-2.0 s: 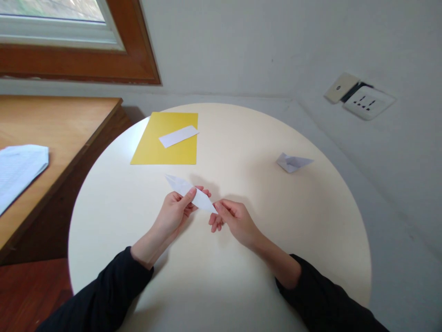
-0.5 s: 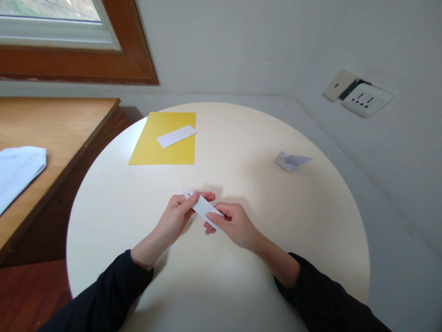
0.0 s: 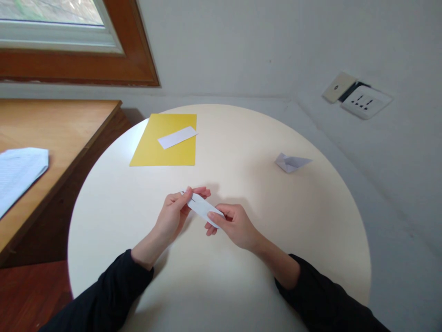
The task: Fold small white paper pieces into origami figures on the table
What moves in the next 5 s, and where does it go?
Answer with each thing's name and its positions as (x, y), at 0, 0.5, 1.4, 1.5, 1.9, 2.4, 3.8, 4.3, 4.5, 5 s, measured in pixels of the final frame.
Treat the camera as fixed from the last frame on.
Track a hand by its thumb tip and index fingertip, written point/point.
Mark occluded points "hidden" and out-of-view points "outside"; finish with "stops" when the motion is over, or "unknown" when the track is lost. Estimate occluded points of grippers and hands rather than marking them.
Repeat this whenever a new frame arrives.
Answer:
small white folded origami paper: (204, 208) (204, 209) (213, 197) (212, 197) (214, 205) (210, 205) (211, 208) (215, 208) stops
left hand: (196, 187)/(204, 193) (188, 180)/(199, 184) (214, 202)/(215, 209) (213, 201)/(214, 210) (214, 205)/(209, 211) (209, 199)/(205, 201) (209, 206)/(215, 201) (213, 208)/(216, 202) (214, 205)/(214, 204) (215, 203)/(212, 207)
right hand: (207, 213)/(208, 225) (207, 214)/(208, 225) (215, 203)/(212, 211) (215, 204)/(211, 212) (216, 203)/(219, 214) (222, 202)/(219, 194) (214, 213)/(210, 207) (216, 207)/(213, 203) stops

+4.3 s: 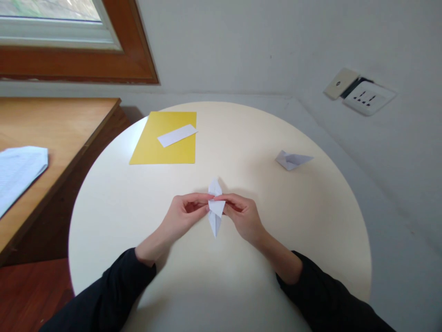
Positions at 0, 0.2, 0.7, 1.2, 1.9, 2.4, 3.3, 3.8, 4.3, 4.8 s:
left hand: (214, 206)/(217, 200) (214, 203)/(214, 202) (216, 201)/(212, 205) (217, 202)/(212, 207) (217, 203)/(207, 212) (216, 202)/(204, 210) (217, 201)/(213, 203) (214, 199)/(213, 206) (214, 199)/(210, 209) (220, 203)/(210, 219)
right hand: (217, 204)/(213, 201) (215, 205)/(212, 202) (217, 201)/(214, 204) (217, 200)/(217, 204) (215, 201)/(218, 206) (216, 201)/(219, 204) (217, 200)/(223, 204) (217, 201)/(227, 202) (216, 199)/(224, 211) (218, 197)/(229, 212)

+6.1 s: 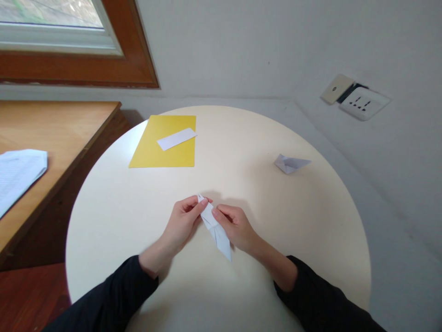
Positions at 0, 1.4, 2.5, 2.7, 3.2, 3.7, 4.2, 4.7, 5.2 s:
small white folded origami paper: (215, 227) (208, 211) (215, 210) (215, 209) (212, 206) (212, 213) stops
left hand: (211, 201)/(212, 204) (205, 199)/(202, 199) (212, 203)/(201, 199) (214, 205)/(195, 196) (210, 202)/(201, 201) (216, 207)/(214, 200) (214, 209)/(203, 206) (212, 209)/(214, 205) (214, 210)/(212, 206)
right hand: (211, 210)/(226, 224) (209, 211)/(216, 222) (214, 208)/(211, 206) (214, 208)/(213, 205) (222, 202)/(216, 197) (215, 212)/(204, 204) (218, 211)/(207, 203) (219, 208)/(208, 204) (218, 209)/(210, 206)

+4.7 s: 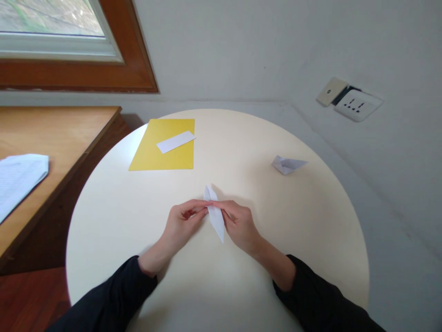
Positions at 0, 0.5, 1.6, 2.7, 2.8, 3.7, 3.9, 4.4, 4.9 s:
small white folded origami paper: (214, 211) (212, 211) (210, 199) (210, 195) stops
left hand: (210, 210)/(212, 206) (212, 211)/(210, 208) (210, 207)/(209, 205) (212, 205)/(209, 209) (212, 205)/(208, 209) (212, 204)/(196, 210) (211, 204)/(200, 202) (208, 206)/(203, 209) (208, 206)/(202, 207)
right hand: (217, 209)/(206, 205) (216, 210)/(208, 207) (214, 209)/(210, 205) (213, 205)/(213, 209) stops

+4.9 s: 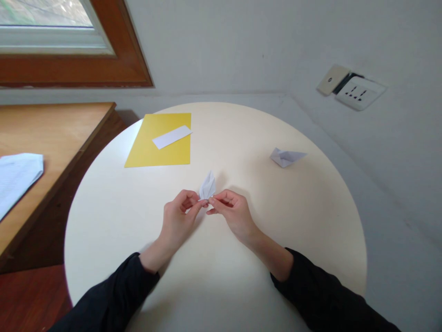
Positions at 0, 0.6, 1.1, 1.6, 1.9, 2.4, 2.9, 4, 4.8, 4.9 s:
small white folded origami paper: (207, 189) (207, 189) (206, 189) (206, 189) (205, 191) (212, 199) (214, 198) (211, 200) (207, 199) (207, 199)
left hand: (205, 200)/(199, 202) (205, 200)/(200, 202) (207, 198)/(198, 200) (208, 197)/(195, 196) (211, 197)/(204, 196) (213, 208)/(211, 207) (220, 210)/(214, 210) (199, 195)/(201, 211) (203, 198)/(201, 191) (203, 197)/(200, 191)

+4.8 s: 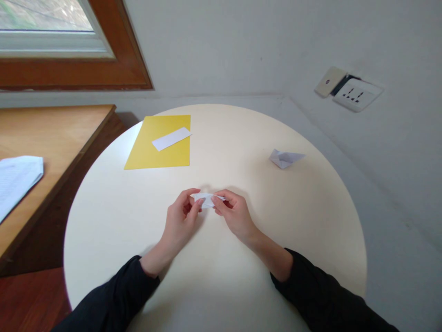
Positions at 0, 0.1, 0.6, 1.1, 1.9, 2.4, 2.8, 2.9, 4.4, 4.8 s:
left hand: (203, 199)/(201, 193) (203, 199)/(200, 192) (199, 196)/(195, 208) (199, 197)/(196, 209) (201, 197)/(195, 214) (201, 197)/(193, 215) (204, 211)/(203, 193) (205, 213)/(205, 197) (210, 211)/(205, 203) (208, 204)/(201, 202)
right hand: (210, 197)/(211, 201) (210, 198)/(211, 202) (210, 197)/(210, 205) (209, 199)/(211, 210) (214, 194)/(218, 211) (214, 195)/(218, 211) (214, 196)/(220, 210) (213, 197)/(221, 210) (205, 207)/(207, 204) (210, 202)/(211, 201)

